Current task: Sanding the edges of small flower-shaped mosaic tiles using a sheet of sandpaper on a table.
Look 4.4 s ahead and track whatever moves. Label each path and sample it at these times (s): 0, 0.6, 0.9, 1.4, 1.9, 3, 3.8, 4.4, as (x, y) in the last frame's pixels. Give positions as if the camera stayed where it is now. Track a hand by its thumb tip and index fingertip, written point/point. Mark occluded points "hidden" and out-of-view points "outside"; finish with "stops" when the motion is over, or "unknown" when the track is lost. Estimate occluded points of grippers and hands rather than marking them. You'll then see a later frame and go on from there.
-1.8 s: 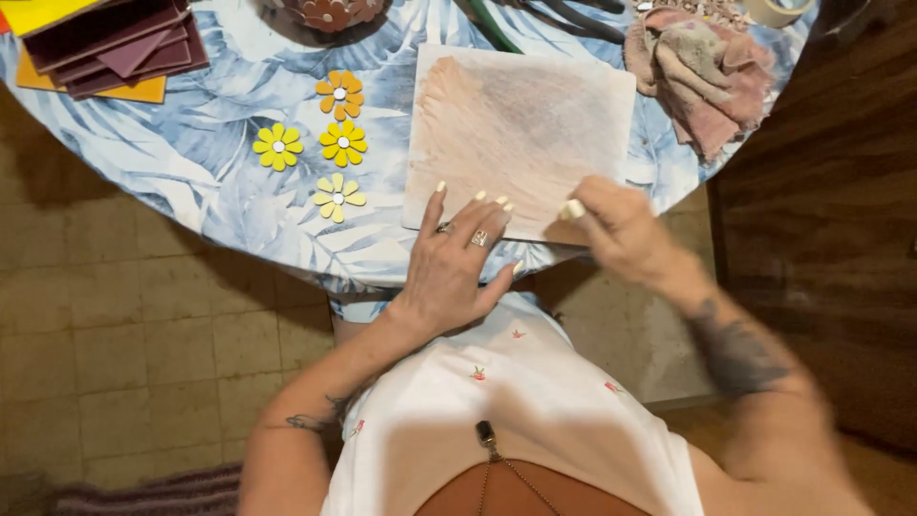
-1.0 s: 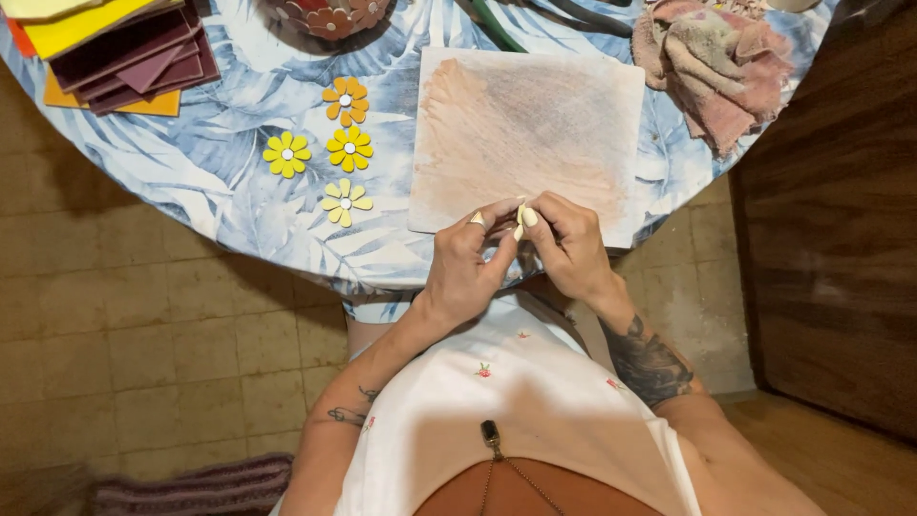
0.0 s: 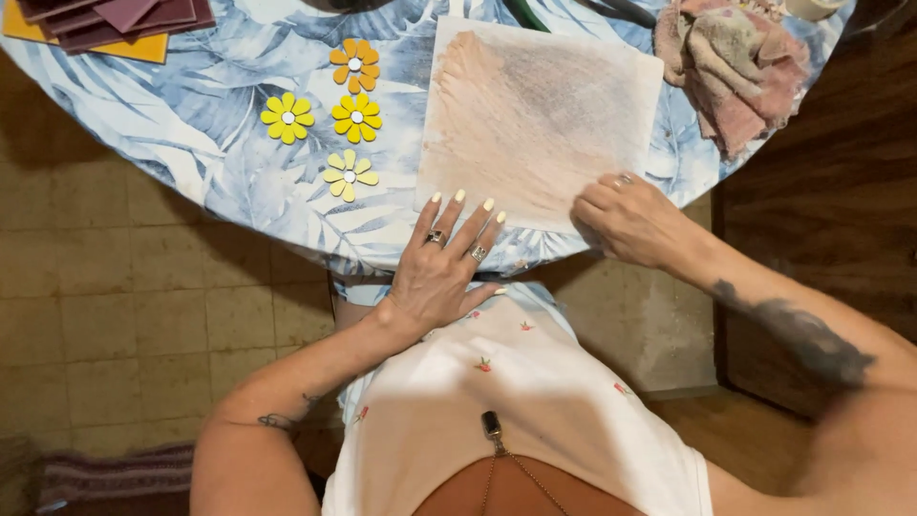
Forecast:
pale yellow petal-shaped mosaic tile: hidden hidden (543, 202) (529, 181) (519, 189) hidden (529, 205) hidden
left hand: (503, 286)/(502, 219) (507, 286)/(503, 221) (540, 232)/(535, 179) (530, 199)/(527, 164) (517, 202)/(520, 179) (506, 283)/(502, 224) (531, 219)/(525, 198) (502, 285)/(491, 232)
right hand: (583, 222)/(587, 220) (636, 222)/(633, 227) (547, 203)/(543, 221) (534, 176)/(528, 203) (526, 181)/(516, 211) (514, 209)/(521, 209) (538, 206)/(538, 225) (548, 220)/(554, 219)

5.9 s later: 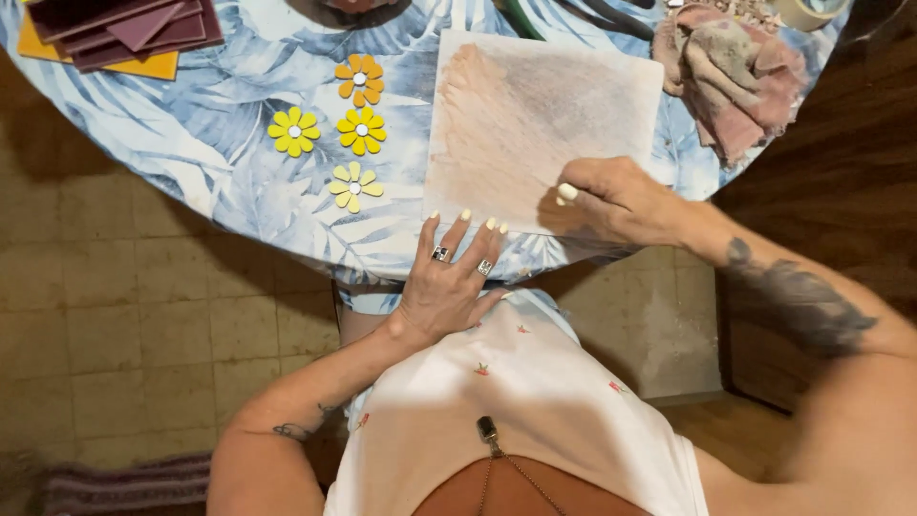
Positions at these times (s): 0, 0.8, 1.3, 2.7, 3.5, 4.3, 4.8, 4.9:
left hand: (512, 289)/(499, 235) (506, 287)/(496, 239) (519, 280)/(498, 232) (494, 296)/(490, 230) (494, 287)/(490, 232) (497, 210)/(497, 185) (503, 209)/(497, 193) (503, 214)/(496, 198)
right hand: (572, 196)/(568, 202) (452, 174)/(463, 174) (601, 213)/(605, 205) (487, 203)/(497, 200) (582, 161)/(596, 166) (510, 192)/(508, 216) (503, 200)/(491, 216) (508, 202)/(492, 213)

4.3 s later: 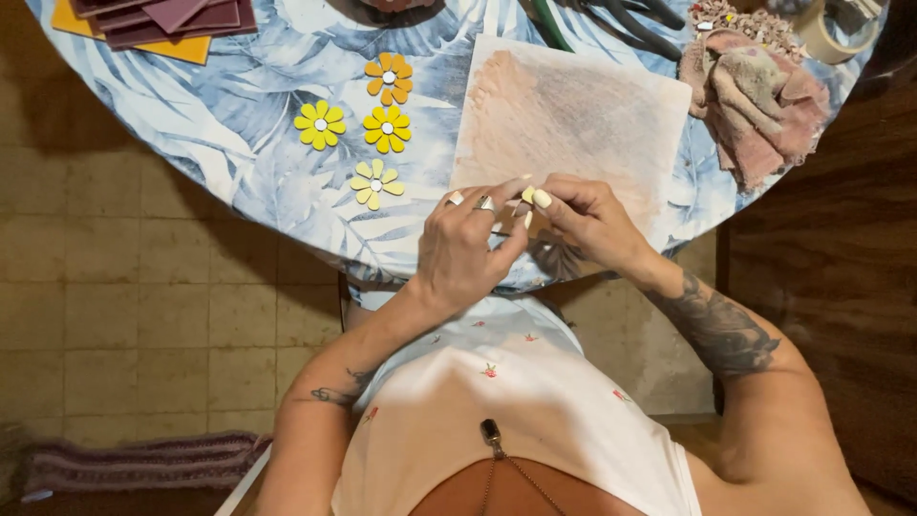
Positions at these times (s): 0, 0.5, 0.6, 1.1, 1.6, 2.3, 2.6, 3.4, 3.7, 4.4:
pale yellow petal-shaped mosaic tile: (527, 193) (527, 204) (529, 205) hidden hidden hidden hidden hidden (550, 182) (549, 199)
left hand: (523, 217)/(526, 192) (530, 217)/(525, 200) (528, 222)/(524, 205) (520, 273)/(520, 226) (506, 299)/(509, 235) (503, 303)/(508, 238) (500, 305)/(508, 234) (516, 283)/(510, 226) (549, 207)/(541, 185) (544, 210)/(535, 211)
right hand: (536, 199)/(532, 223) (529, 208)/(516, 222) (534, 210)/(516, 219) (563, 227)/(575, 224) (482, 115)/(500, 141) (476, 145)/(489, 152) (572, 237)/(587, 228) (632, 172)/(634, 174) (553, 179)/(553, 205) (558, 199)/(563, 217)

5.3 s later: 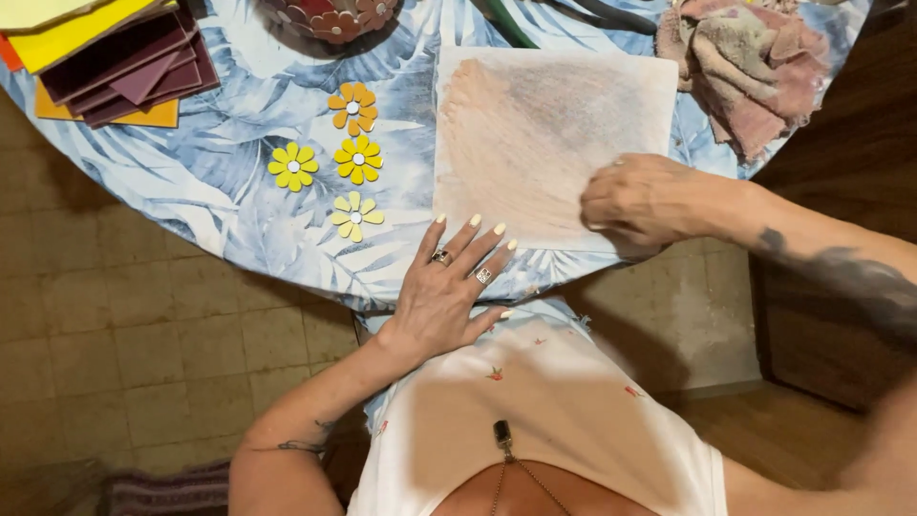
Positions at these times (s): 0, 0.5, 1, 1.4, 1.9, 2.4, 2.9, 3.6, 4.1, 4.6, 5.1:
pale yellow petal-shaped mosaic tile: hidden hidden (546, 191) (537, 207) (532, 213) (522, 225) (512, 227) (515, 233) (520, 237) hidden hidden
left hand: (506, 310)/(514, 250) (503, 309)/(514, 248) (512, 280)/(506, 229) (513, 232)/(518, 189) (522, 228)/(522, 209) (513, 236)/(513, 222) (508, 239)/(498, 229) (500, 253)/(514, 228) (504, 251)/(506, 239) (515, 268)/(501, 253) (521, 309)/(516, 256)
right hand: (596, 227)/(609, 229) (465, 156)/(479, 157) (568, 195)/(574, 200) (551, 204)/(561, 223) (542, 202)/(548, 224) (539, 213)/(539, 235) (523, 215)/(522, 247) (517, 233)/(524, 247) (526, 224)/(536, 242) (526, 218)/(534, 226) (540, 209)/(537, 209)

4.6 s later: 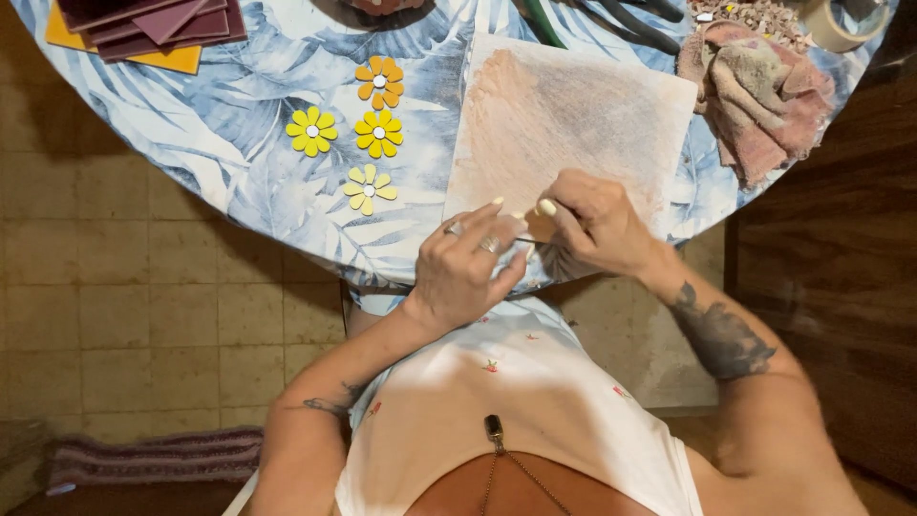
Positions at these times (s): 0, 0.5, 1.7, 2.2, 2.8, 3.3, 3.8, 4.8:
pale yellow petal-shaped mosaic tile: hidden hidden (532, 218) (522, 187) (521, 201) (518, 214) (523, 215) (534, 217)
left hand: (529, 251)/(517, 235) (524, 296)/(526, 242) (524, 241)/(530, 195) (504, 204)/(513, 175) (515, 215)/(517, 182) (515, 227)/(521, 192) (510, 269)/(510, 233) (516, 240)/(528, 196)
right hand: (544, 203)/(549, 214) (554, 200)/(550, 199) (540, 215)/(537, 235) (540, 180)/(518, 201) (533, 197)/(519, 225) (533, 206)/(525, 234) (504, 137)/(518, 160) (535, 217)/(539, 246)

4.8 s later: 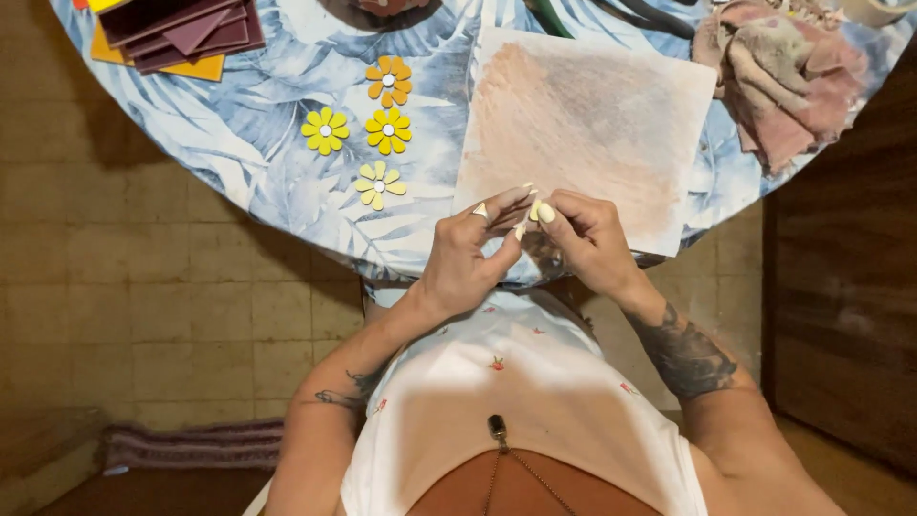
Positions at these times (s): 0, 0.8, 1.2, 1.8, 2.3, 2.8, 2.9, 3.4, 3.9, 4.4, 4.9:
pale yellow petal-shaped mosaic tile: (536, 209) (486, 231) (445, 215) (383, 189) (367, 185) (362, 183) stops
left hand: (518, 232)/(530, 189) (466, 269)/(465, 247) (350, 259)/(344, 254) (337, 209)/(329, 189) (345, 208)/(330, 186) (345, 207)/(332, 186) (345, 206)/(333, 185) (337, 203)/(324, 180) (335, 201)/(323, 181) stops
right hand: (538, 209)/(542, 238) (501, 223)/(503, 236) (394, 213)/(403, 214) (393, 197)/(392, 184) (375, 189)/(378, 184) (372, 186)/(374, 182) (372, 187)/(372, 181) (364, 188)/(364, 182) (365, 187)/(361, 180) (366, 191)/(365, 181) (368, 190)/(369, 182)

